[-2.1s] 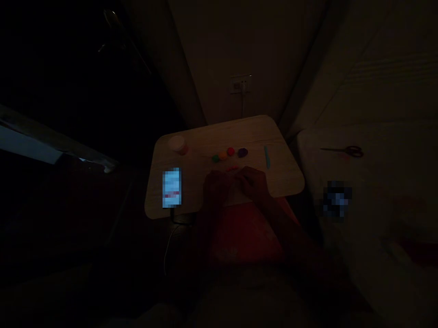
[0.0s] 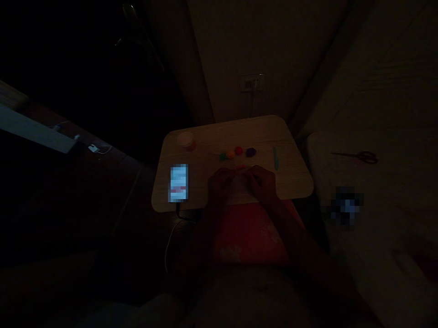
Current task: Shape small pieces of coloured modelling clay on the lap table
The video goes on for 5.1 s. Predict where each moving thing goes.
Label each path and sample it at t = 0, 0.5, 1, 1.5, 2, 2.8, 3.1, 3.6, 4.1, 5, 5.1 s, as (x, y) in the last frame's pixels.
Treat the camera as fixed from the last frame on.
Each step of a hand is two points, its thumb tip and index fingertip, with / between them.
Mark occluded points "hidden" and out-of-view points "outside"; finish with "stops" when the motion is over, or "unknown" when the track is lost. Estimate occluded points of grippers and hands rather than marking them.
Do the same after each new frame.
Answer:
left hand: (234, 175)/(239, 174) (237, 177)/(237, 178) (234, 173)/(238, 176) (238, 178)/(234, 182) (239, 178)/(240, 182) (233, 175)/(236, 181) (234, 175)/(236, 180) (233, 174)/(237, 179) (242, 181)/(241, 174) (239, 179)/(234, 187) (235, 177)/(232, 186)
right hand: (246, 173)/(243, 179) (247, 171)/(244, 167) (246, 173)/(239, 170) (238, 181)/(234, 172) (238, 181)/(235, 176) (241, 178)/(238, 179) (241, 177)/(244, 181) (246, 174)/(236, 171) (240, 178)/(236, 178) (241, 177)/(242, 184) (242, 178)/(241, 184)

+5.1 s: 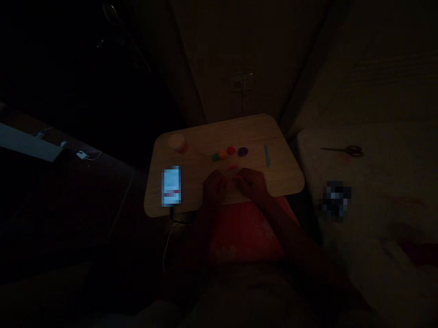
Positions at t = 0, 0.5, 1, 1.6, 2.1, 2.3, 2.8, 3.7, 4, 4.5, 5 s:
left hand: (227, 177)/(225, 186) (226, 175)/(231, 172) (235, 181)/(231, 183) (228, 177)/(234, 175) (231, 179)/(233, 179) (234, 181)/(231, 183) (225, 176)/(226, 185) (230, 178)/(231, 179) (226, 177)/(225, 184) (223, 172)/(229, 168) (231, 179)/(233, 178)

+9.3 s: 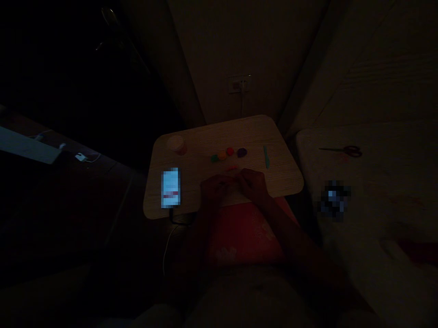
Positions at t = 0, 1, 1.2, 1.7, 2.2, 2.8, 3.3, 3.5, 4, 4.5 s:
left hand: (231, 181)/(232, 182) (228, 179)/(232, 178) (231, 181)/(232, 180) (232, 181)/(232, 183) (228, 179)/(230, 186) (229, 179)/(231, 178) (225, 177)/(227, 173) (224, 177)/(228, 176) (229, 180)/(229, 180) (219, 176)/(223, 188)

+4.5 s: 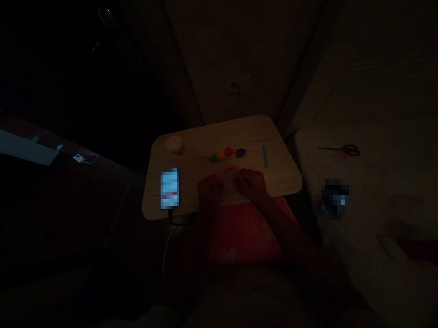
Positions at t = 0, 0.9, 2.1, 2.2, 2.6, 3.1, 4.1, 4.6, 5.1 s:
left hand: (218, 177)/(222, 188) (225, 178)/(229, 177) (227, 179)/(230, 178) (228, 179)/(230, 180) (230, 181)/(230, 183) (225, 178)/(228, 172) (228, 181)/(226, 184) (226, 178)/(226, 172) (230, 182)/(228, 184)

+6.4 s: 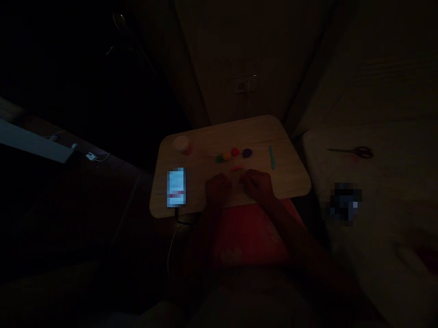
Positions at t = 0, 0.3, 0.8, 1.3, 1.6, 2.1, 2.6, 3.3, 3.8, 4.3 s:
small reddish clay piece: hidden (225, 176) (237, 179) (237, 179) (237, 177) (237, 179) (236, 180) (237, 180) (235, 177) (231, 178)
left hand: (232, 179)/(229, 190) (226, 174)/(228, 177) (236, 180)/(236, 182) (236, 180)/(237, 179) (236, 180)/(238, 181) (236, 180)/(237, 180) (234, 179)/(237, 179) (237, 182)/(235, 183) (229, 177)/(228, 174) (230, 176)/(230, 172)

